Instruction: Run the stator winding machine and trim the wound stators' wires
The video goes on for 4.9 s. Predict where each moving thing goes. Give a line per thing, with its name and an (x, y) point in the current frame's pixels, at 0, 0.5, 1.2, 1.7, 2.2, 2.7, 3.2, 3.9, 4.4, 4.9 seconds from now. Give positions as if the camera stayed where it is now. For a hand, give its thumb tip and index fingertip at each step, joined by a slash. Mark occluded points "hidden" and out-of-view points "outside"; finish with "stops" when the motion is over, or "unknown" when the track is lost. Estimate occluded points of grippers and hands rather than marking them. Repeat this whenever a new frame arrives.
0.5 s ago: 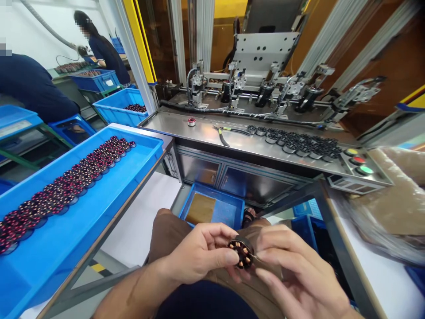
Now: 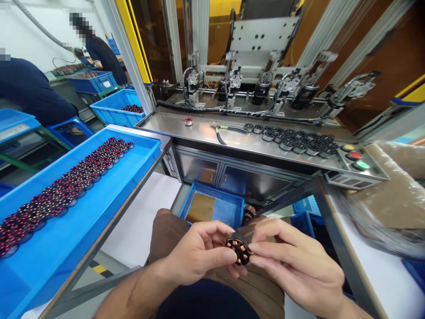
copper-wound stator: (238, 249) (240, 249) (234, 257) (237, 243) (239, 235) (237, 225) (233, 221) (247, 236) (240, 235) (239, 235)
left hand: (237, 257)/(240, 245) (225, 228)/(247, 256) (231, 235)/(252, 258) (224, 223)/(254, 262) (240, 264)/(230, 226) (241, 246)/(237, 217) (236, 243)/(232, 213) (251, 268)/(243, 219) (244, 257)/(244, 223) (241, 249)/(245, 227)
right hand: (255, 258)/(251, 253) (262, 250)/(258, 258) (263, 248)/(258, 255) (259, 245)/(259, 252) (264, 233)/(262, 243) (264, 240)/(263, 246) (241, 243)/(237, 253) (248, 245)/(256, 227) (261, 248)/(261, 250) (275, 244)/(271, 239)

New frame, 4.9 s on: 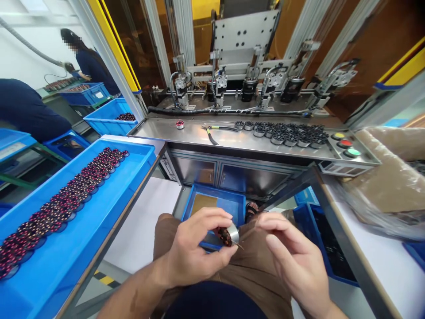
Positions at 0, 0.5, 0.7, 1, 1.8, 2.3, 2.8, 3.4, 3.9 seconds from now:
copper-wound stator: (229, 235) (231, 252) (226, 250) (221, 248) (167, 217) (162, 211) (186, 210) (204, 221) (203, 225)
green-and-black wire cutters: (214, 132) (214, 132) (214, 132) (214, 132) (210, 131) (216, 175) (228, 253) (231, 255) (230, 256)
left hand: (233, 249)/(234, 226) (229, 265)/(247, 239) (229, 266)/(238, 243) (224, 260)/(232, 236) (169, 227)/(166, 206) (168, 218)/(170, 201) (193, 222)/(189, 201) (212, 235)/(208, 211) (204, 229)/(204, 216)
right hand: (265, 239)/(262, 235) (260, 242)/(248, 245) (267, 256)/(259, 240) (247, 254)/(237, 254) (207, 137)/(212, 128) unknown

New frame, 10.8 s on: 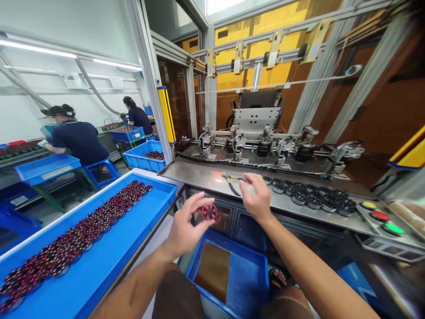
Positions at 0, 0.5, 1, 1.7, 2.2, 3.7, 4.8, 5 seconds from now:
red-wound stator: (209, 213) (233, 287) (240, 303) (240, 311) (240, 304) (241, 315) (238, 311) (240, 317)
left hand: (211, 219)/(204, 192) (237, 308)/(222, 258) (243, 313)/(238, 280) outside/(235, 268) outside/(233, 271) outside/(243, 297) outside/(243, 295) outside/(246, 300)
right hand: (239, 185)/(240, 182) (262, 302)/outside outside (253, 315)/outside outside (264, 313)/outside outside outside

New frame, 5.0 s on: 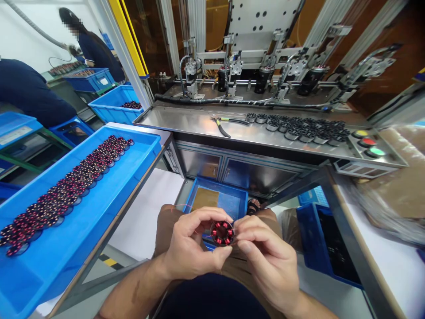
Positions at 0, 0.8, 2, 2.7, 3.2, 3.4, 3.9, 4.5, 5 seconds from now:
red-wound stator: (222, 233) (220, 235) (242, 247) (237, 229) (237, 224) (240, 235) (244, 237) (245, 241) (244, 245)
left hand: (230, 251)/(228, 221) (224, 254)/(231, 225) (256, 281)/(254, 232) (244, 270)/(239, 219) (225, 247)/(239, 225) (226, 274)/(223, 250) (236, 255)/(237, 234) (247, 261)/(245, 228) (238, 260)/(244, 237)

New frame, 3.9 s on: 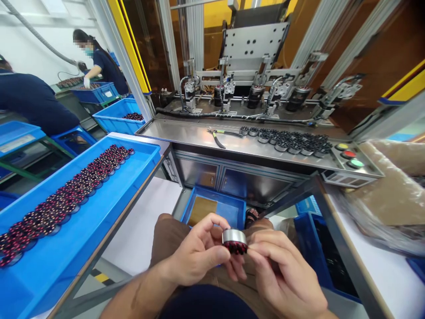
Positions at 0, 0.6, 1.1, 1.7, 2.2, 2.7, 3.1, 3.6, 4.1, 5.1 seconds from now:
red-wound stator: (234, 241) (236, 245) (235, 249) (240, 243) (239, 242) (237, 233) (238, 255) (242, 249) (241, 239) (232, 220)
left hand: (227, 257)/(229, 238) (238, 265)/(236, 232) (228, 262)/(236, 242) (236, 252)/(245, 241) (228, 262)/(224, 232) (233, 253)/(242, 229) (225, 228)/(258, 276) (223, 247)/(232, 232) (242, 263)/(238, 224) (233, 241)/(225, 215)
right hand: (255, 251)/(251, 254) (245, 235)/(244, 258) (251, 252)/(248, 257) (256, 263)/(258, 238) (259, 243)/(258, 252) (264, 241)/(260, 250) (263, 257)/(258, 262) (260, 241)/(259, 252) (263, 234)/(263, 246) (244, 241)/(233, 253)

